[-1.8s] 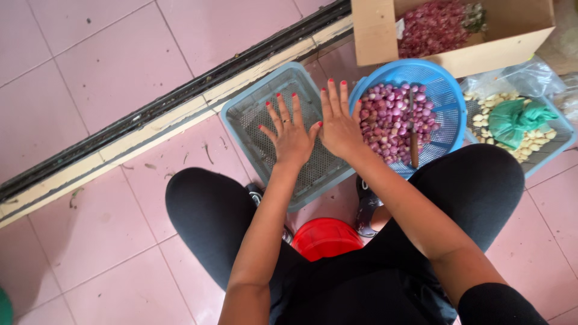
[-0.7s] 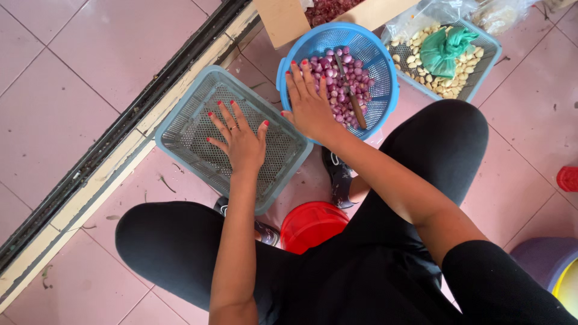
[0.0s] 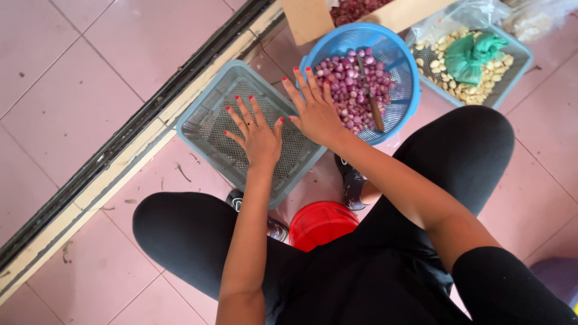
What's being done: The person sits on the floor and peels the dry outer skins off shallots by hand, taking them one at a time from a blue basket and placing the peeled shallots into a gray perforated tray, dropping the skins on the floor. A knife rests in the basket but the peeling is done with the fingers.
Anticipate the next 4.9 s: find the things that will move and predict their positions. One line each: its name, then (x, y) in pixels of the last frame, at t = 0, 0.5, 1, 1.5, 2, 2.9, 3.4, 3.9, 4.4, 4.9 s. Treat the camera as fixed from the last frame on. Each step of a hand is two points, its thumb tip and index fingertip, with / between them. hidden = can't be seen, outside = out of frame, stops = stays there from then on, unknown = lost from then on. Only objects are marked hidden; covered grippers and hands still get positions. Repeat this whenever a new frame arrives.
knife with wooden handle: (370, 94) (371, 60) (387, 72) (386, 68) (378, 37) (395, 6) (368, 3) (391, 2) outside (389, 10)
purple shallot: hidden hidden hidden hidden (330, 59) (326, 72) (324, 78) stops
left hand: (282, 117)/(251, 96) (312, 112)/(320, 84) (349, 87)/(345, 57) (349, 54)/(350, 48) (334, 39)/(339, 40) (332, 28)/(335, 24) (315, 64)/(307, 55) (377, 30)/(382, 30) outside (349, 16)/(350, 16)
right hand: (290, 117)/(287, 77) (366, 71)/(370, 49) (376, 79)/(387, 68) (370, 69)/(383, 60) (354, 57)/(372, 50) (369, 12)/(379, 8) (359, 19)/(372, 18) (378, 26)/(387, 16) (389, 16)/(395, 10) (372, 31)/(377, 26)

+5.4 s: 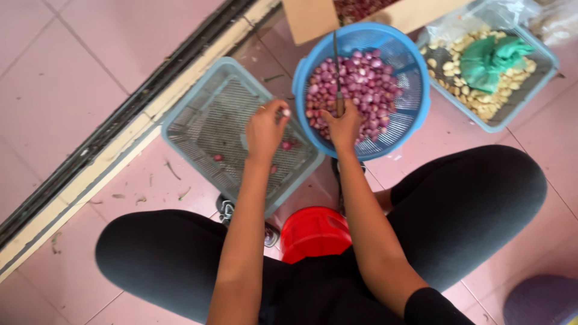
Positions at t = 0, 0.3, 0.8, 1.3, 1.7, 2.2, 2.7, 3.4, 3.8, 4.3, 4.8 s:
knife with wooden handle: (338, 74) (338, 84) (396, 101) (393, 123) (385, 91) (361, 80) (412, 84) (331, 113) (386, 109) (391, 99) (380, 99)
left hand: (287, 115)/(285, 108) (299, 127)/(296, 115) (327, 102)/(328, 102) (328, 106)/(330, 101) (263, 143)/(261, 138) (285, 132)/(291, 119) (332, 82)/(329, 71) (293, 122)/(283, 111) (294, 143)/(291, 130) (332, 142)/(338, 135) (336, 145)/(335, 136)
right hand: (318, 106)/(334, 100) (318, 103)/(332, 106) (359, 111)/(364, 112) (359, 131)/(365, 130) (362, 112)/(375, 105) (350, 104)/(362, 93) (378, 97)/(388, 96) (307, 135)/(313, 133) (360, 123)/(372, 124) (368, 119)/(369, 119) (348, 124)/(369, 113)

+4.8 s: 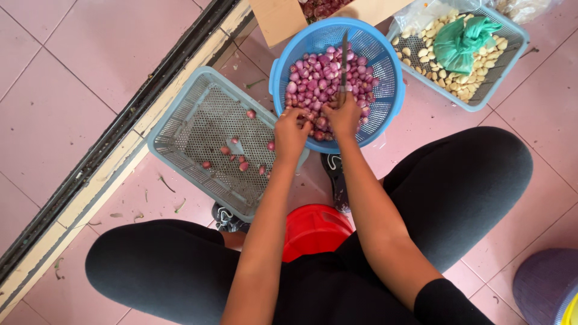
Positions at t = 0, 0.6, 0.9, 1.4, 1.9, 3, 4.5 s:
knife with wooden handle: (344, 70) (294, 90) (369, 80) (359, 83) hidden (359, 95) (352, 87)
left hand: (310, 120)/(308, 111) (283, 120)/(282, 103) (248, 125)/(248, 119) (270, 136)/(265, 125) (329, 133)/(330, 127) (330, 131)/(330, 120) (322, 120)/(327, 112)
right hand: (318, 98)/(336, 84) (280, 121)/(285, 102) (352, 105)/(353, 96) (348, 90)/(357, 90) unknown

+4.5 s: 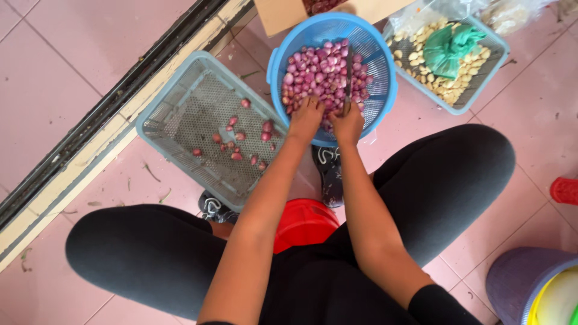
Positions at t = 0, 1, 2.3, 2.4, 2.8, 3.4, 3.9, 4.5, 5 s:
knife with wooden handle: (349, 79) (356, 74) (329, 85) (327, 85) (328, 92) (333, 79) (318, 83) (326, 81) (328, 82)
left hand: (318, 111)/(323, 103) (302, 94)/(301, 85) (315, 111)/(317, 109) (314, 112)/(315, 112) (314, 115)/(315, 114) (310, 119)/(306, 110) (250, 121)/(247, 108) (304, 97)/(304, 91) (299, 97)/(302, 91)
right hand: (326, 107)/(340, 102) (329, 94)/(344, 96) (318, 111)/(313, 110) (319, 111)/(316, 110) (320, 116)/(316, 115) (312, 109)/(306, 102) (300, 108)/(294, 101) (313, 110)/(308, 101) (315, 111)/(311, 101)

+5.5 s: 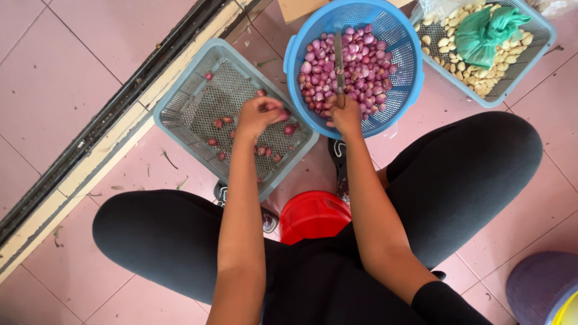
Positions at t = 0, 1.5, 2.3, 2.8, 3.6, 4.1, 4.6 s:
knife with wooden handle: (340, 70) (351, 80) (334, 71) (392, 60) (354, 74) (384, 61) (355, 72)
left hand: (285, 111)/(285, 102) (320, 98)/(319, 101) (304, 103)/(306, 100) (311, 83)/(312, 85) (318, 84)/(322, 81) (318, 81)/(320, 78) (270, 109)/(269, 100)
right hand: (327, 102)/(322, 93) (328, 103)/(324, 95) (313, 103)/(306, 92) (353, 88)/(350, 77) (343, 106)/(337, 97) (360, 96)/(357, 85) (343, 107)/(338, 100)

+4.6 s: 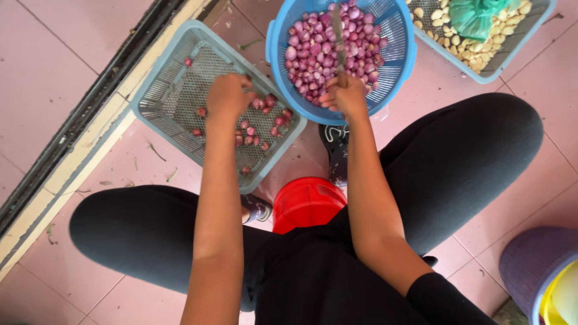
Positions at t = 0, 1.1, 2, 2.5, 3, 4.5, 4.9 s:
knife with wooden handle: (340, 47) (370, 30) (395, 35) (370, 33) (388, 33) (405, 35) (370, 39)
left hand: (253, 91)/(251, 81) (335, 79)/(329, 73) (256, 57)/(260, 52) (322, 62)/(324, 38) (307, 35)/(323, 26) (342, 61)/(350, 53) (328, 62)/(336, 52)
right hand: (329, 85)/(322, 78) (350, 58)/(349, 46) (369, 60)/(368, 51) (342, 59)/(347, 46) (362, 59)/(366, 39) (375, 64)/(377, 54) (352, 76)/(354, 69)

